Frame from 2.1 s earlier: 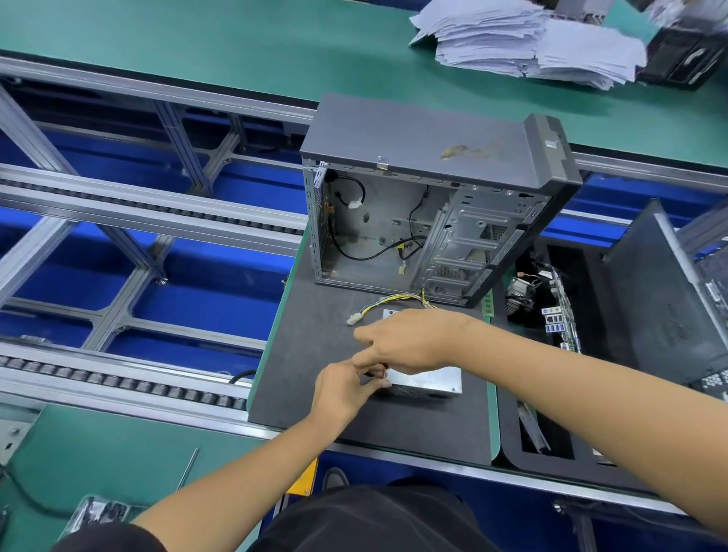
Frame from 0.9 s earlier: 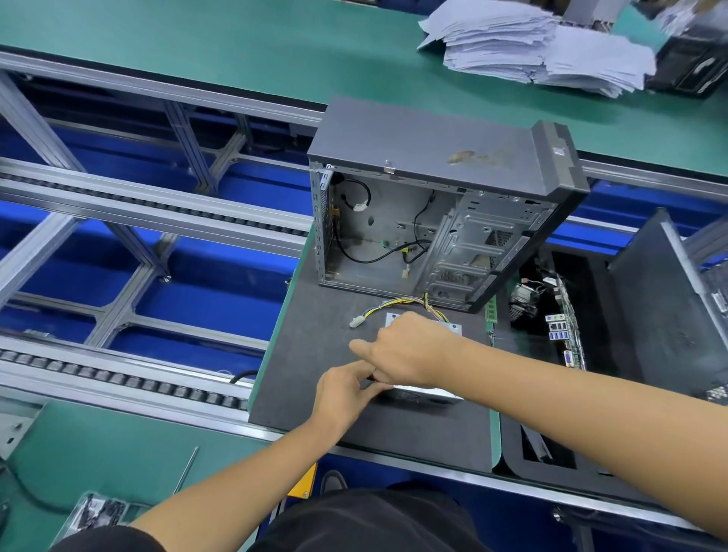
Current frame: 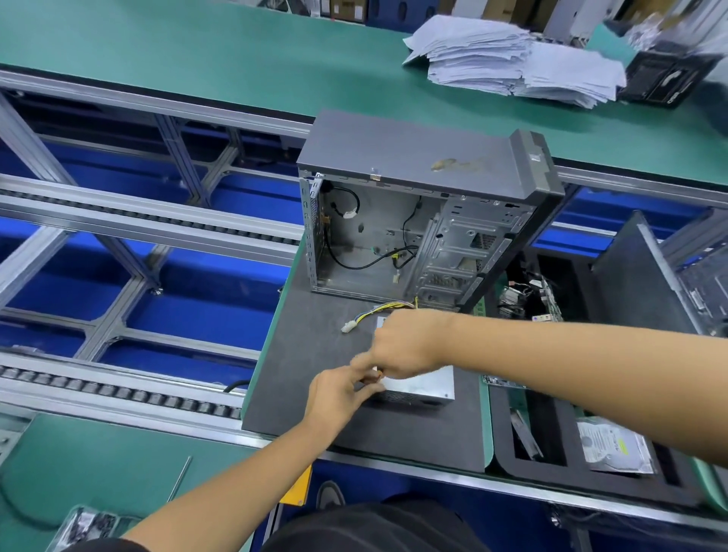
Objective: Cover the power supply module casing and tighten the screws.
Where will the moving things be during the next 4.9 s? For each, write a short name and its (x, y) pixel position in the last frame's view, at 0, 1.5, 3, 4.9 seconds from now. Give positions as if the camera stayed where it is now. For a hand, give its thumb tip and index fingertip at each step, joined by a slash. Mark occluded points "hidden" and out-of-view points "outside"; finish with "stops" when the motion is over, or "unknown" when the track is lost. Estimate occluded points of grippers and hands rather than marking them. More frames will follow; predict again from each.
right hand: (374, 363)/(365, 359) (385, 352)/(367, 332) (370, 368)/(361, 359) unknown

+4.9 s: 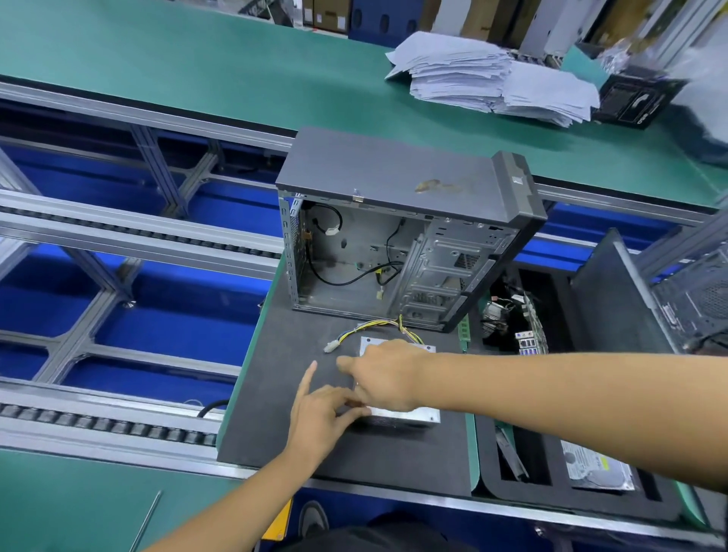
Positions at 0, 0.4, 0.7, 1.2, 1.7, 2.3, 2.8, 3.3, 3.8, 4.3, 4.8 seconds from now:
orange and black screwdriver: hidden hidden (368, 393) hidden hidden hidden hidden (361, 393) (475, 321) (506, 340) (472, 332)
left hand: (371, 403)/(360, 406) (366, 408)/(362, 397) (363, 415)/(361, 398) (365, 412)/(362, 400) (364, 417)/(361, 395) (361, 409)/(358, 409) (366, 404)/(361, 400) (367, 407)/(361, 401) (437, 347)/(433, 334) (425, 322)/(427, 317) (372, 378)/(375, 371)

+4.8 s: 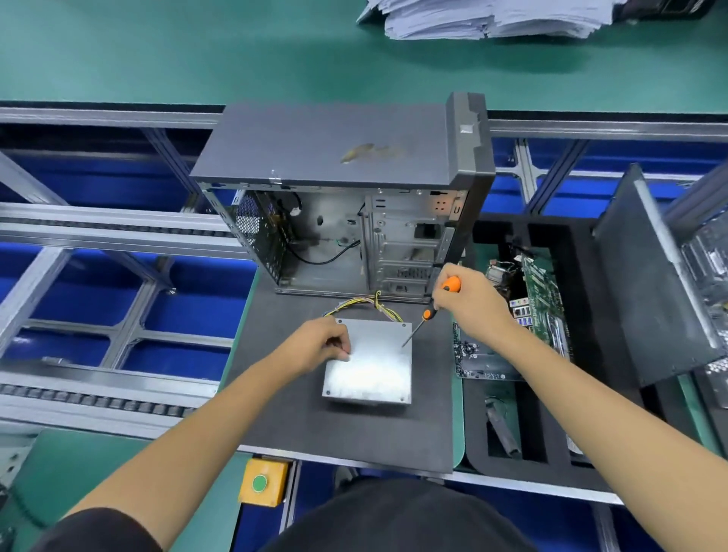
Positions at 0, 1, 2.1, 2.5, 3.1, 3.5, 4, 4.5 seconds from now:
orange and black screwdriver: (431, 311) (389, 326) (395, 345) (401, 349) (414, 362) (416, 362) (417, 365) (413, 372)
left hand: (342, 360)/(343, 354) (371, 365)/(366, 363) (389, 386)/(379, 378) (395, 388)/(384, 380) (410, 402)/(398, 388) (409, 396)/(400, 391) (401, 391)/(398, 386) (408, 400)/(403, 394)
right hand: (439, 298)/(441, 302) (397, 307)/(399, 309) (398, 332)/(401, 331) (404, 335)/(405, 331) (413, 362)/(413, 351) (417, 359)/(415, 349) (418, 362)/(418, 352) (413, 376)/(414, 368)

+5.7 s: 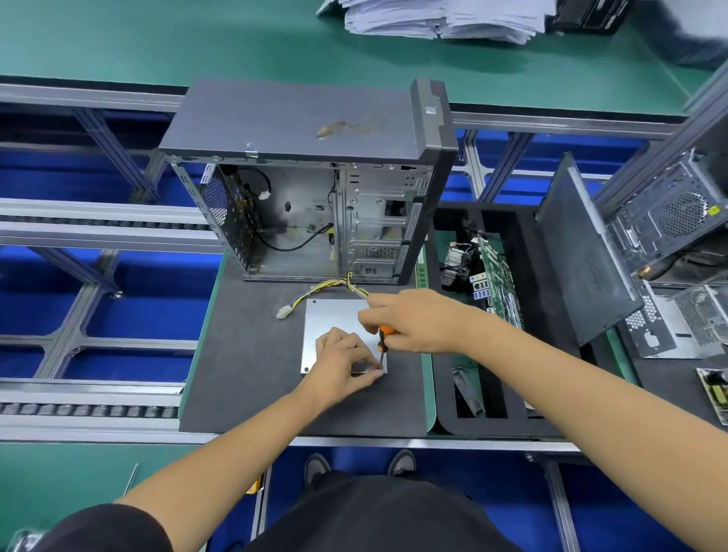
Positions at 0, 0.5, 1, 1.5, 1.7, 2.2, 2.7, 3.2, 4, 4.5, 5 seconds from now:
orange and black screwdriver: (384, 338) (384, 344) (381, 354) (380, 355) (382, 358) hidden hidden hidden hidden hidden (384, 355)
right hand: (389, 336)/(383, 332) (387, 339)/(370, 328) (383, 341)/(378, 331) (379, 341)/(374, 340) (379, 342)/(381, 333) (370, 346)/(380, 335) (366, 340)/(388, 329) (381, 349)/(367, 345) (368, 340)/(391, 326) (375, 343)/(391, 329) (381, 347)/(398, 330)

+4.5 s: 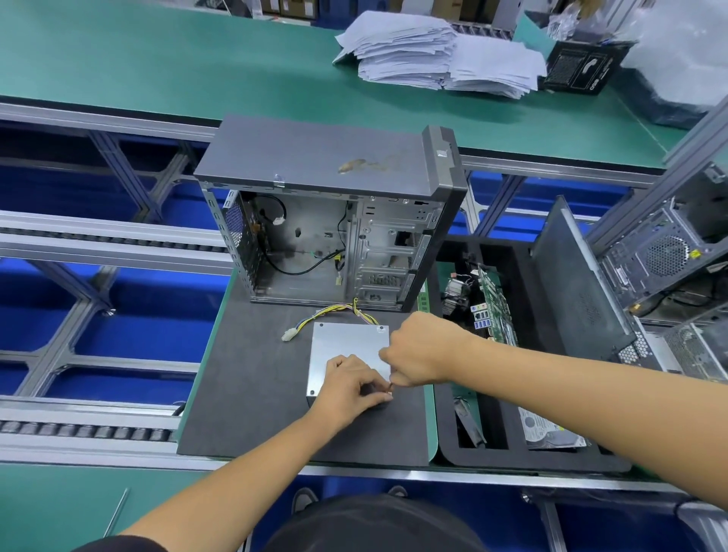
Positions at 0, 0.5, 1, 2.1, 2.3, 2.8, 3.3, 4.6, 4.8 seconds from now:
right hand: (385, 367)/(400, 353) (390, 371)/(407, 355) (384, 368)/(402, 352) (389, 374)/(401, 349) (393, 369)/(375, 361) (390, 361)/(375, 364) (389, 358)/(374, 363) (386, 363)/(396, 349) (377, 371)/(391, 349)

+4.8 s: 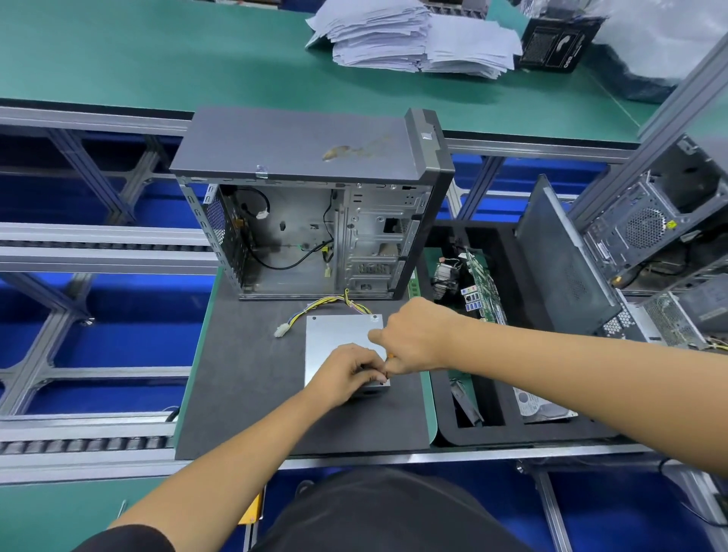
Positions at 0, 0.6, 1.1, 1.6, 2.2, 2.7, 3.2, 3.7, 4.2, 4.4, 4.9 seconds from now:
orange and black screwdriver: hidden hidden (384, 365) (314, 350) (303, 357) (303, 359) (298, 357) (301, 374) (303, 370) (304, 369) (306, 365)
left hand: (383, 374)/(384, 377) (384, 382)/(376, 376) (387, 383)/(381, 373) (310, 375)/(314, 370) (304, 384)/(306, 382) (308, 383)/(307, 381) (308, 388)/(307, 380) (312, 387)/(309, 378) (309, 392)/(309, 380) (316, 388)/(306, 377) (317, 376)/(310, 374)
right hand: (375, 360)/(387, 337) (377, 363)/(381, 353) (385, 357)/(383, 350) (316, 335)/(319, 333) (305, 339)/(307, 334) (304, 340)/(304, 337) (296, 352)/(297, 352) (302, 360)/(296, 375) (288, 373)/(290, 360) (287, 370)/(287, 368) (305, 368)/(280, 347)

